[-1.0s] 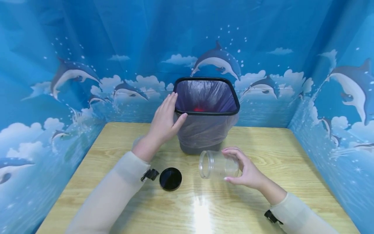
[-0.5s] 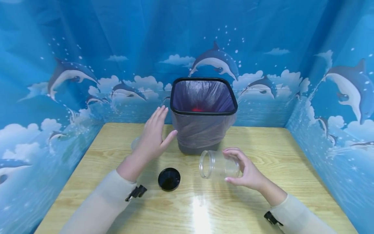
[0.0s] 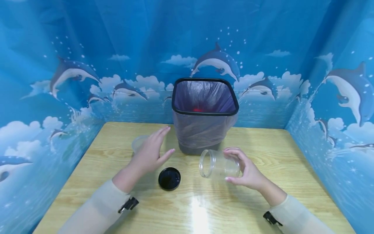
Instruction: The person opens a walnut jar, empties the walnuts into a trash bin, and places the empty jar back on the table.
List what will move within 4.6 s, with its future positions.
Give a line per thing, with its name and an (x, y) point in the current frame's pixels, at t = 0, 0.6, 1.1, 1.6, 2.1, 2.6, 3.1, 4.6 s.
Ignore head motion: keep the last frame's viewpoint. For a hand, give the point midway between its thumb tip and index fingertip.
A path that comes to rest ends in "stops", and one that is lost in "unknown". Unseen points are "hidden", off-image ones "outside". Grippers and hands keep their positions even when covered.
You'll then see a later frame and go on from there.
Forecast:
left hand: (172, 138) (171, 156) (171, 168) (171, 176) (169, 179) (169, 179) (170, 179) (173, 173)

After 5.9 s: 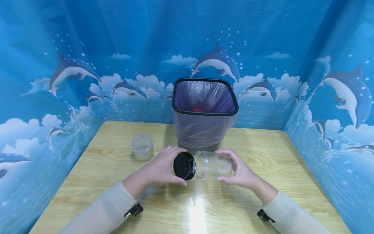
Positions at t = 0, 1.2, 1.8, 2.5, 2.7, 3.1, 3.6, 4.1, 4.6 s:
black jar lid: (184, 166) (191, 165) (192, 165) stops
left hand: (186, 168) (194, 165) (197, 165) (198, 164) (197, 161) stops

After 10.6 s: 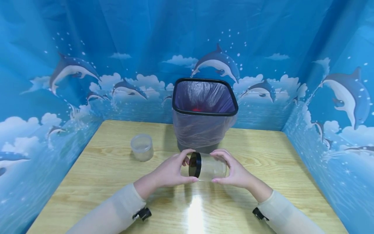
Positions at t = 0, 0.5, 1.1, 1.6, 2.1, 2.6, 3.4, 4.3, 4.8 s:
clear plastic jar: (210, 167) (210, 167) (210, 168) (211, 168) (215, 167) (225, 162) (241, 153) (249, 145) (246, 146)
black jar lid: (195, 165) (195, 165) (196, 165) (198, 165) (204, 163) (215, 157) (234, 144) (246, 133) (243, 135)
left hand: (196, 165) (197, 164) (197, 164) (199, 164) (193, 161) (182, 159) (171, 154) (165, 149) (162, 146)
right hand: (211, 167) (209, 168) (209, 169) (210, 168) (215, 167) (226, 162) (244, 153) (254, 143) (251, 144)

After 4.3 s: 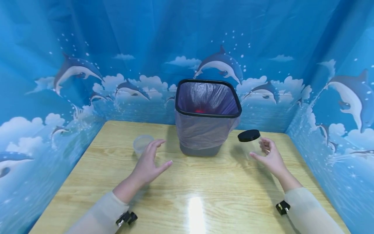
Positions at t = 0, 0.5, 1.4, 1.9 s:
black jar lid: (249, 135) (246, 137) (251, 139) (254, 142)
left hand: (168, 151) (164, 147) (162, 146) (160, 146)

